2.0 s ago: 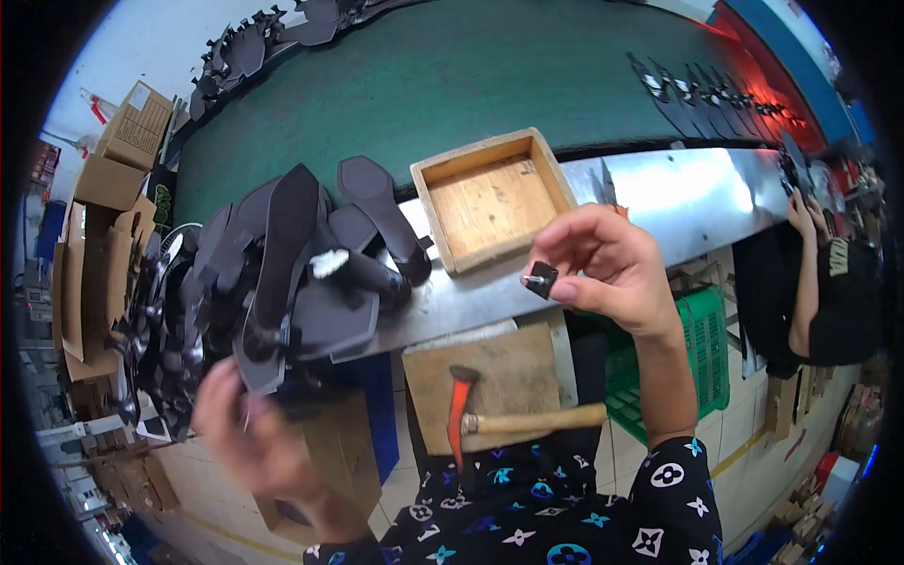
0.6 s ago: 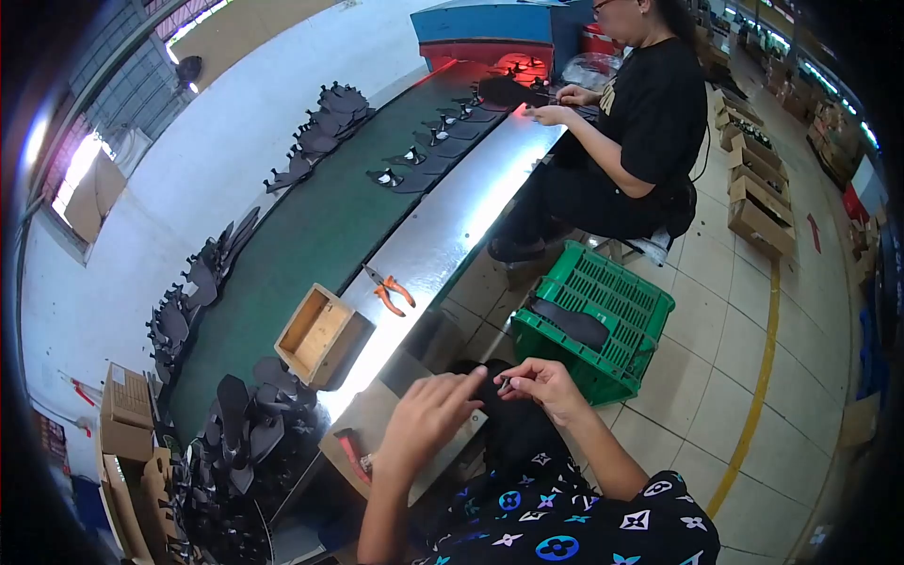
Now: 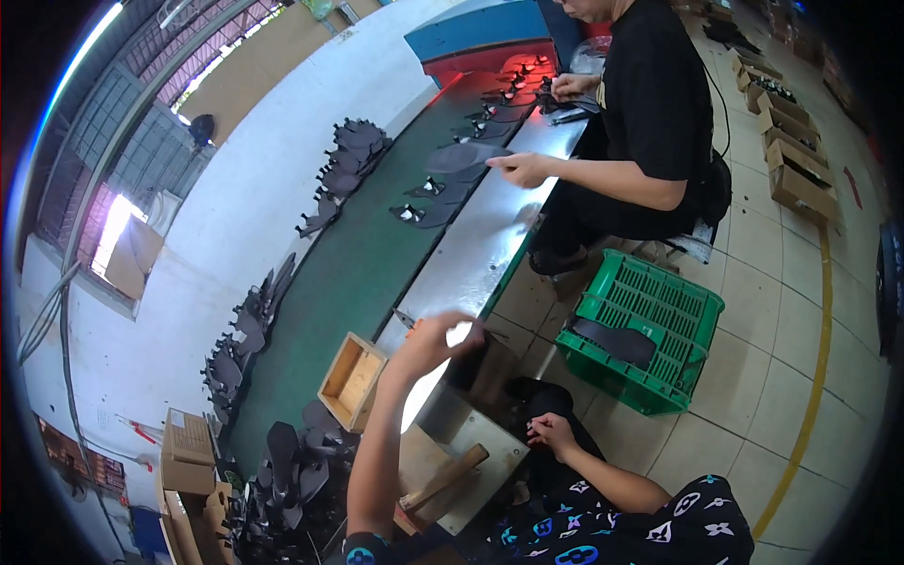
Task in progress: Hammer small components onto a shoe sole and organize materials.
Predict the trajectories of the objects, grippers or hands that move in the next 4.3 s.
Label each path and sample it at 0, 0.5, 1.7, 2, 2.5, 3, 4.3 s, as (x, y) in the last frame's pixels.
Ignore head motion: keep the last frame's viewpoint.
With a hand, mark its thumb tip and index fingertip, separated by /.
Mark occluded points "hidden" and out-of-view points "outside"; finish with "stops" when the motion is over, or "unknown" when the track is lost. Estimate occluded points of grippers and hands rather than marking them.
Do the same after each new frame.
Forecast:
red-headed hammer with wooden handle: (435, 487) (435, 487) (435, 487) (435, 487) (489, 420) (424, 486) (419, 487)
black high-heel shoe sole: (466, 157) (466, 157) (504, 531) (491, 529) (460, 482) (476, 480) outside
small black heel tip: (531, 431) (535, 424) (390, 502) (391, 502) (389, 468) hidden (425, 543)
left hand: (473, 337)/(474, 318) (531, 235)/(492, 225) (406, 508)/(388, 489) (402, 512)/(388, 494) (396, 474)/(386, 461) (405, 468)/(398, 454) (425, 562)/(447, 560)
right hand: (531, 422)/(529, 424) (538, 412)/(535, 413) (400, 503)/(383, 503) (434, 491)/(396, 458) (506, 457)/(502, 443) (449, 513)/(429, 490) (456, 483)/(428, 469)

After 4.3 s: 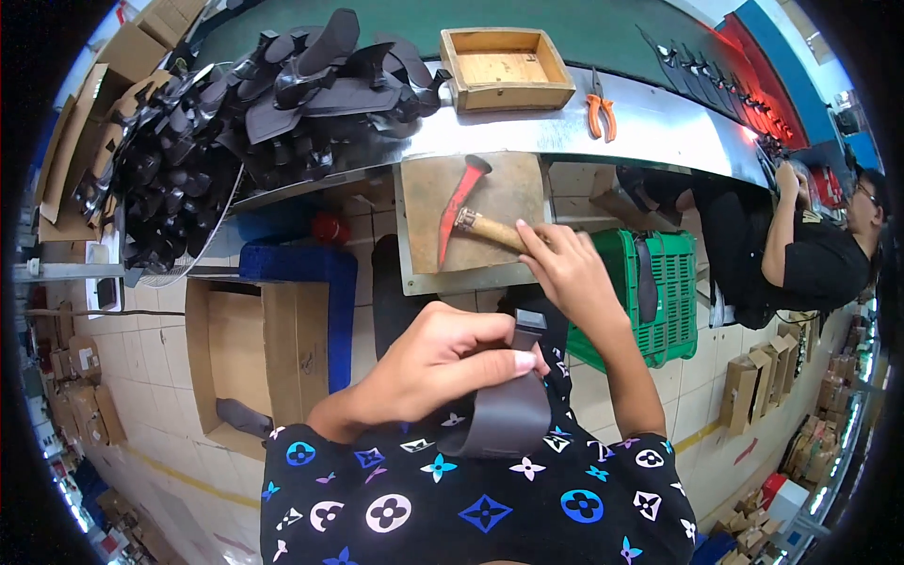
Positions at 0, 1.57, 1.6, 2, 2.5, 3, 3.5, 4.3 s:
small wooden box: (506, 68) (506, 68) (506, 68) (492, 50) (441, 364) outside outside (104, 396)
left hand: (525, 354)/(527, 363) (176, 115)/(147, 134) (186, 111)/(152, 129) (412, 451)/(370, 468) (491, 513)/(481, 490) (526, 552)/(520, 540) outside (153, 438)/(161, 435)
right hand: (526, 259)/(523, 220) (519, 115)/(522, 91) (520, 116)/(521, 95) (507, 98)/(512, 84) (557, 327)/(542, 339) (528, 552)/(516, 559) (362, 553)/(358, 536) (110, 377)/(106, 360)

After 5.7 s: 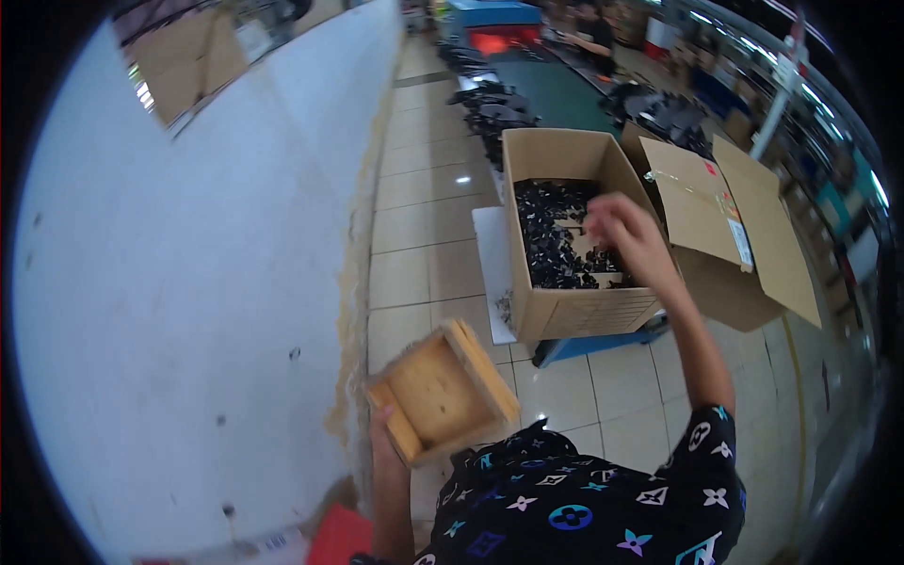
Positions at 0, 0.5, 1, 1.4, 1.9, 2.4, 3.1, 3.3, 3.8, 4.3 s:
small wooden box: (441, 394) (414, 226) (549, 127) (569, 148) (596, 150) (591, 162) (594, 181) (593, 168) (592, 166) (583, 175)
bunch of black heel tips: hidden hidden (614, 188) (565, 151) (591, 153) (586, 167) (587, 186) (590, 172) (589, 170) (574, 179)
left hand: (391, 408)/(404, 386) (385, 216)/(396, 220) (538, 98)/(551, 118) (581, 129)/(588, 151) (599, 134)/(605, 155) (596, 146)/(602, 162) (600, 153)/(608, 170) (597, 151)/(600, 167) (595, 149)/(600, 164) (594, 156)/(600, 172)
right hand: (599, 230)/(585, 225) (538, 266)/(554, 259) (590, 188)/(597, 192) (584, 189)/(602, 196) (529, 271)/(564, 314) (562, 225)/(573, 235) (574, 289)/(594, 308) (528, 232)/(557, 249) (550, 244)/(564, 260) (596, 196)/(606, 208)

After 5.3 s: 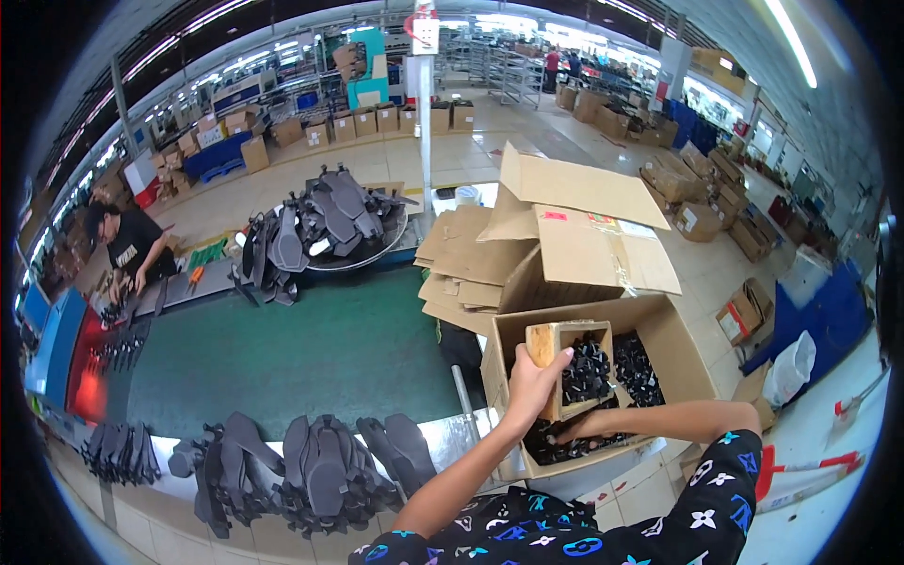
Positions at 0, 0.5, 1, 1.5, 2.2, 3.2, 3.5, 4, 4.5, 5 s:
small wooden box: (572, 367) (574, 379) (577, 354) (574, 355) (569, 365) (588, 352) (584, 351) (586, 351) (575, 355) (583, 379)
bunch of black heel tips: (585, 370) (574, 393) (588, 358) (585, 356) (580, 369) (597, 352) (592, 350) (596, 349) (585, 355) (583, 383)
left hand: (567, 350)/(539, 352) (560, 359)/(541, 360) (539, 342)/(534, 349) (545, 343)/(537, 350) (546, 348)/(532, 351) (552, 336)/(555, 342) (549, 333)/(550, 340) (554, 330)/(553, 337) (550, 341)/(540, 340) (546, 353)/(546, 363)
right hand: (553, 443)/(557, 431) (584, 391)/(579, 370) (559, 412)/(560, 407) (540, 466)/(532, 450) (626, 347)/(629, 353) (552, 428)/(547, 413) (552, 431)/(541, 415) (559, 457)/(543, 424) (626, 414)/(619, 397) (610, 372)/(596, 347)

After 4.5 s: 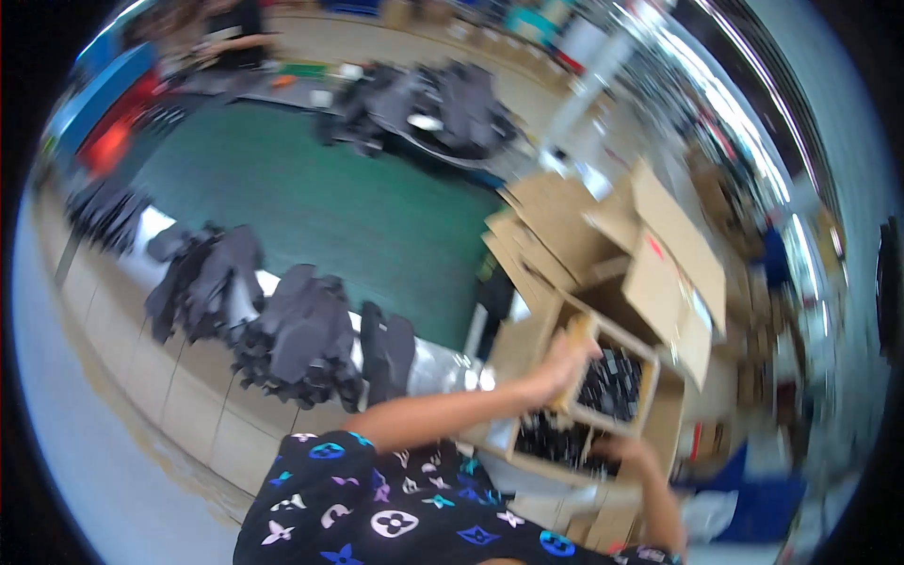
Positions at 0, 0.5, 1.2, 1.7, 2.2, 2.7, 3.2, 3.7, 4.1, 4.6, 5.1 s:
small wooden box: (605, 376) (592, 399) (605, 375) (611, 375) (609, 386) (596, 380) (593, 379) (589, 380) (595, 375) (598, 387) (596, 384)
bunch of black heel tips: (612, 381) (590, 402) (612, 381) (618, 382) (613, 390) (597, 384) (592, 384) (583, 386) (595, 379) (600, 392) (598, 388)
left hand: (598, 350)/(582, 342) (584, 356)/(572, 363) (599, 349)/(584, 351) (605, 350)/(591, 351) (597, 353)/(583, 356) (583, 342)/(577, 343) (587, 344)/(589, 348) (587, 343)/(591, 348) (580, 336)/(584, 345) (582, 351)/(572, 354) (581, 348)/(572, 352)
right hand: (592, 450)/(594, 432) (627, 411)/(629, 382) (602, 432)/(608, 417) (583, 460)/(585, 462) (518, 428)/(534, 403) (505, 415)/(511, 416) (619, 428)/(623, 415) (606, 390)/(614, 366) (606, 379)/(599, 376) (494, 440)/(508, 416) (589, 444)/(592, 435)

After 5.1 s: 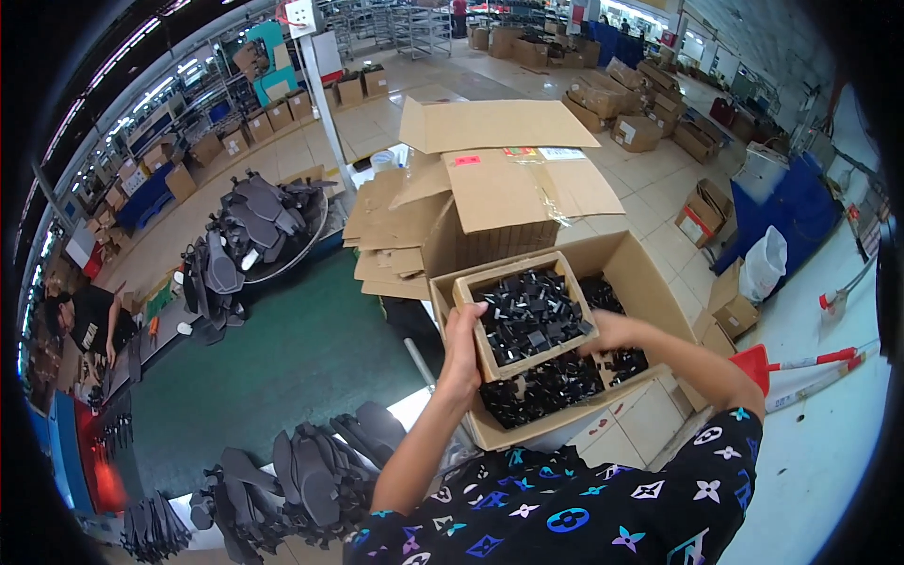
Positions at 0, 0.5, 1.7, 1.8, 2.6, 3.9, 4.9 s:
small wooden box: (525, 314) (524, 322) (621, 296) (630, 293) (679, 191) (535, 90) (364, 85)
bunch of black heel tips: (531, 315) (517, 333) (621, 291) (631, 289) (680, 190) (533, 87) (364, 85)
left hand: (479, 306)/(483, 310) (487, 304)/(504, 305) (582, 317)/(564, 292) (593, 311)/(574, 287) (676, 193)/(662, 187) (524, 90)/(522, 93) (361, 91)/(357, 98)
right hand: (580, 355)/(576, 344) (533, 325)/(528, 311) (657, 279)/(639, 242) (666, 274)/(649, 238) (705, 177)/(688, 146) (540, 83)/(528, 77) (363, 76)/(353, 77)

